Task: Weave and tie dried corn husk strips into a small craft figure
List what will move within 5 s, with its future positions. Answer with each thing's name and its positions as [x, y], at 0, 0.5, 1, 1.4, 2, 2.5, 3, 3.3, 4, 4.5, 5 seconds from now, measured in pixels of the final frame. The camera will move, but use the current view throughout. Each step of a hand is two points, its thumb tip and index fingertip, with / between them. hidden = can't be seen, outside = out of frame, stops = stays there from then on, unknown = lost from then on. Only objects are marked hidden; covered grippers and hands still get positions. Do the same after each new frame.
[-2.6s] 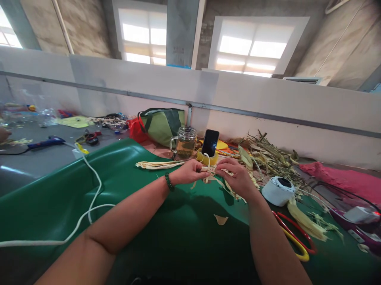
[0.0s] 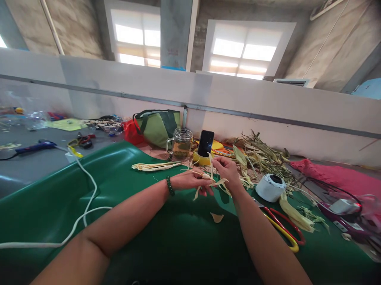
woven corn husk piece with loose strip ends: [211, 181] [206, 166] [203, 162] [199, 163] [201, 162] [202, 159] [199, 158] [197, 171] [206, 168] [209, 171] [200, 169]
left hand: [215, 183]/[214, 189] [210, 170]/[211, 172] [208, 164]/[208, 168] [203, 159]/[203, 166] [205, 161]/[201, 163] [203, 157]/[203, 157] [201, 159]/[201, 156] [202, 174]/[199, 179] [209, 172]/[208, 175] [211, 176]/[209, 177] [206, 176]/[201, 182]
right hand: [212, 160]/[213, 165] [217, 158]/[213, 164] [218, 156]/[217, 168] [201, 171]/[204, 182] [201, 169]/[203, 180] [198, 171]/[201, 182] [198, 173]/[200, 175] [198, 171]/[195, 171] [222, 157]/[220, 170] [209, 162]/[214, 170] [202, 169]/[203, 171]

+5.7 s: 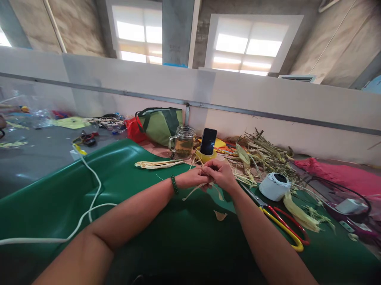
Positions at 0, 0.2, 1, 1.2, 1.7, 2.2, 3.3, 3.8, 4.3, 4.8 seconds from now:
woven corn husk piece with loose strip ends: [206, 181] [206, 181] [206, 164] [208, 164] [206, 163] [209, 162] [207, 170] [205, 165] stops
left hand: [218, 182]/[211, 185] [218, 184]/[213, 184] [210, 162]/[212, 163] [212, 163]/[214, 164] [210, 161]/[213, 165] [213, 163]/[219, 158] [210, 168]/[210, 171] [208, 169]/[208, 165] [208, 169]/[207, 168] [211, 168]/[207, 171]
right hand: [203, 168]/[204, 170] [202, 167]/[203, 169] [209, 165]/[208, 165] [209, 165]/[208, 165] [208, 163]/[207, 165] [210, 163]/[211, 163] [208, 169]/[209, 172] [204, 168]/[206, 172] [207, 171]/[210, 174] [208, 171]/[210, 174]

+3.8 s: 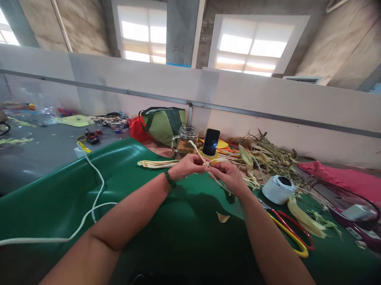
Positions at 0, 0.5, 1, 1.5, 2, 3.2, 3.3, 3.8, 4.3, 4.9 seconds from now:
woven corn husk piece with loose strip ends: [208, 165] [209, 166] [210, 167] [200, 154] [203, 157] [212, 160] [211, 163] [204, 172] [203, 169] [208, 167]
left hand: [212, 170]/[211, 166] [211, 169]/[210, 169] [214, 169]/[210, 172] [209, 158]/[204, 155] [212, 159]/[208, 159] [200, 146]/[205, 156] [202, 148]/[207, 163] [210, 174]/[210, 176] [210, 184]/[209, 184] [215, 168]/[211, 171]
right hand: [207, 169]/[209, 173] [211, 172]/[213, 175] [211, 172]/[213, 175] [207, 168]/[203, 167] [199, 168]/[201, 175] [212, 165]/[213, 170] [211, 167]/[212, 173] [206, 170]/[203, 168] [206, 168]/[205, 174] [209, 170]/[214, 180]

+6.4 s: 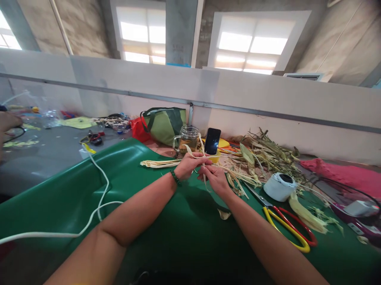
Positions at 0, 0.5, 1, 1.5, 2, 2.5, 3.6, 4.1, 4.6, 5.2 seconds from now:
woven corn husk piece with loose strip ends: [204, 156] [204, 156] [208, 157] [206, 160] [210, 162] [208, 162] [210, 167] [211, 167] [211, 169] [212, 170]
left hand: [212, 158]/[211, 158] [210, 160]/[210, 159] [214, 162]/[211, 162] [213, 161]/[209, 163] [214, 164]/[209, 167] [214, 162]/[210, 166] [218, 167]/[211, 173] [217, 167]/[209, 173] unknown
right hand: [201, 165]/[199, 176] [200, 169]/[202, 180] [210, 164]/[208, 168] [209, 166]/[211, 176] [212, 166]/[213, 175] [210, 166]/[212, 175] [214, 158]/[216, 175] [214, 158]/[216, 175] [210, 167]/[208, 167] [213, 159]/[214, 169]

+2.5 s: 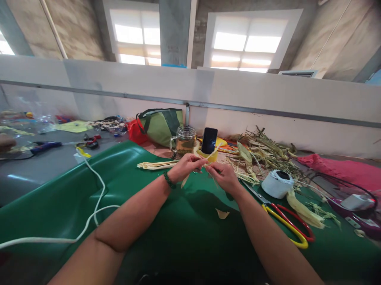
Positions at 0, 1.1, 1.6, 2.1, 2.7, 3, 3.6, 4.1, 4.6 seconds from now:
woven corn husk piece with loose strip ends: [205, 162] [207, 167] [207, 167] [207, 168] [209, 170] [209, 171] [210, 168] [209, 169] [212, 167]
right hand: [206, 166]/[209, 175] [210, 158]/[213, 175] [210, 158]/[213, 174] [207, 166]/[204, 167] [209, 159]/[211, 169] [210, 159]/[211, 170] [208, 164]/[209, 169] [209, 164]/[210, 169] [212, 160]/[214, 168]

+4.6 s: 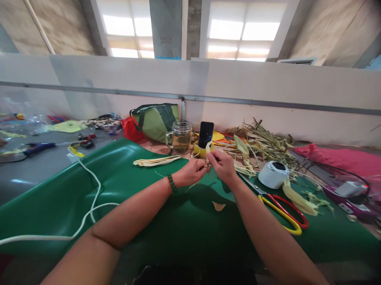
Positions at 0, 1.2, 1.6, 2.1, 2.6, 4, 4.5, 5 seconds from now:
woven corn husk piece with loose strip ends: [208, 161] [200, 162] [199, 162] [197, 163] [192, 160] [198, 162] [197, 154] [196, 160]
left hand: [209, 168]/[204, 174] [206, 162]/[203, 167] [204, 162]/[200, 167] [202, 163]/[199, 166] [199, 156]/[196, 162] [198, 164]/[194, 169] [200, 153]/[199, 159] [201, 162]/[197, 165]
right hand: [207, 154]/[210, 162] [205, 159]/[204, 157] [204, 160]/[204, 164] [203, 161]/[207, 169] [220, 143]/[224, 158] [211, 150]/[216, 165] [201, 158]/[196, 162] [207, 156]/[204, 160]

